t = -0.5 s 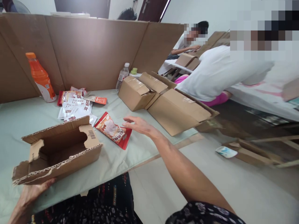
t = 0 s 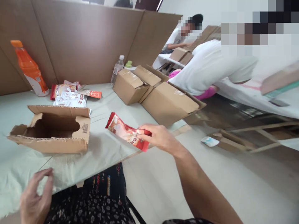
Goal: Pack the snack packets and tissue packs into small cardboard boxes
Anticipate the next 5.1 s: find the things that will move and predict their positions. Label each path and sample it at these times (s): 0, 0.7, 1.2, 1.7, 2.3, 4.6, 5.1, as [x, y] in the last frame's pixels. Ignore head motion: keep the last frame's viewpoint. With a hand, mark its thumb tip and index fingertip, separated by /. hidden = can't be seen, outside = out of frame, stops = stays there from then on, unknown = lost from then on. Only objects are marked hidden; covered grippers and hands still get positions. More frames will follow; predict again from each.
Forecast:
small cardboard box with barcode flap: [54, 131] [54, 131] [54, 131] [64, 135] [66, 144] hidden [67, 152]
red snack packet: [127, 132] [112, 165] [114, 169] [93, 68] [53, 120] [64, 149] [64, 149]
white Super Meal pouch: hidden hidden hidden hidden hidden [45, 116] [66, 132]
left hand: [51, 173]/[52, 168] [98, 160]/[94, 167] [92, 182]/[96, 168] [42, 144]/[47, 145] [44, 149]/[44, 151] unknown
right hand: [138, 135]/[139, 136] [131, 165]/[131, 166] [124, 165]/[122, 168] [74, 107]/[77, 111] [60, 117]/[60, 117] [59, 119]/[71, 128] [83, 131]/[81, 137]

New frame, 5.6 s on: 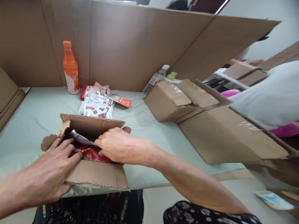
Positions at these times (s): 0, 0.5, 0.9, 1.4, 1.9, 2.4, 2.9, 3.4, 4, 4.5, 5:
small cardboard box with barcode flap: [93, 152] [93, 150] [92, 149] [93, 150] [95, 156] [90, 155] [90, 155] [91, 150] [87, 142] [95, 143] [93, 143]
white Super Meal pouch: [98, 107] [96, 107] [108, 97] [143, 84] [104, 117] [130, 95] [129, 85] [92, 131] [87, 137] stops
white Super Meal pouch: hidden hidden [96, 109] [96, 109] [96, 109] [96, 109] [96, 109] [96, 109] [96, 109] [97, 111] [93, 117]
left hand: [64, 178]/[78, 164] [62, 175]/[76, 163] [67, 173]/[79, 160] [71, 172]/[79, 160] [72, 173]/[81, 160] [67, 151]/[66, 130] [84, 147]/[83, 138] [92, 168]/[90, 154] [47, 170]/[56, 158] [63, 156]/[76, 153] [68, 155]/[76, 152]
right hand: [103, 149]/[102, 150] [101, 116]/[100, 108] [114, 99]/[114, 99] [135, 109]/[127, 112] [114, 115]/[117, 116] [142, 102]/[155, 109] [115, 146]/[113, 132] [108, 138]/[105, 140] [129, 113]/[124, 114] [100, 114]/[100, 104] unknown

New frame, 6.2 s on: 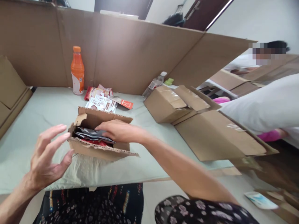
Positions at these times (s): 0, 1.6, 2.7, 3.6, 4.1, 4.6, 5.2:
small cardboard box with barcode flap: [102, 137] [127, 135] [196, 132] stops
small plain cardboard box: hidden hidden [11, 92] outside [130, 140] [102, 139] [105, 122]
orange and white snack packet: [122, 102] [122, 102] [122, 102] [122, 102] [122, 102] [122, 102] [132, 100]
left hand: [70, 146]/[72, 133] [114, 136]/[121, 120] [89, 159]/[95, 151] outside [104, 155]/[111, 158] [81, 150]/[66, 125] [81, 141]/[69, 121]
right hand: [104, 132]/[97, 134] [150, 158]/[157, 137] [137, 132]/[141, 125] [118, 116]/[120, 112] unknown

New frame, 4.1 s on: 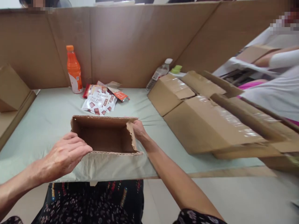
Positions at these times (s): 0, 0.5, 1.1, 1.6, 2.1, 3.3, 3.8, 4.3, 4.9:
small plain cardboard box: [105, 135] [95, 136] [96, 119] [96, 119] [96, 119] [95, 132] [104, 138] [104, 141] [104, 144]
orange and white snack packet: [118, 93] [118, 93] [130, 95] [169, 151] [144, 190] [90, 121] [100, 136] [108, 147] [108, 147]
left hand: [87, 150]/[93, 153] [73, 146]/[54, 124] [77, 138]/[66, 120] [89, 162]/[91, 157] [130, 176]/[129, 179] [79, 137]/[78, 146] [83, 146]/[82, 147] unknown

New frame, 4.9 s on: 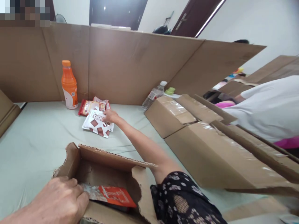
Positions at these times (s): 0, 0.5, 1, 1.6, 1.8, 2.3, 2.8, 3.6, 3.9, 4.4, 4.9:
small plain cardboard box: [107, 187] [107, 180] [108, 185] [105, 180] [105, 181] [107, 187] [105, 179] [108, 174] [110, 182] [110, 180] [114, 154]
bunch of white Super Meal pouches: [98, 123] [99, 129] [124, 164] [106, 182] [105, 181] [105, 181] [105, 181] hidden hidden hidden hidden
white Super Meal pouch: hidden hidden [104, 125] [104, 125] [104, 125] [101, 121] [124, 173] [112, 183] [112, 183] hidden hidden
left hand: [72, 205]/[81, 213] [74, 200]/[76, 210] [75, 200]/[75, 214] [72, 204]/[84, 204] [68, 208]/[82, 208] [69, 212]/[86, 206] [73, 204]/[85, 205] [75, 194]/[72, 173] [75, 182]/[75, 167] [78, 181]/[85, 168] [91, 156]/[99, 142]
right hand: [101, 118]/[102, 116] [104, 130]/[102, 130] [153, 181]/[161, 200] [114, 190]/[103, 185] [126, 115]/[119, 113] [102, 115]/[105, 115] [150, 178]/[134, 174] [126, 146]/[122, 149] [133, 172]/[122, 171] outside/[125, 185] [137, 185]/[134, 160]

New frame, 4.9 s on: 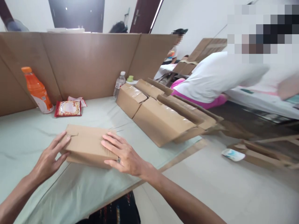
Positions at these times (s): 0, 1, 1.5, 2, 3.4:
small plain cardboard box: [89, 145] [120, 108] stops
small open cardboard box: hidden outside outside [7, 148] hidden
left hand: [67, 151]/[71, 138] [102, 150]/[102, 143] outside outside/[1, 157] unknown
right hand: [106, 162]/[101, 144] [124, 125]/[129, 117] unknown

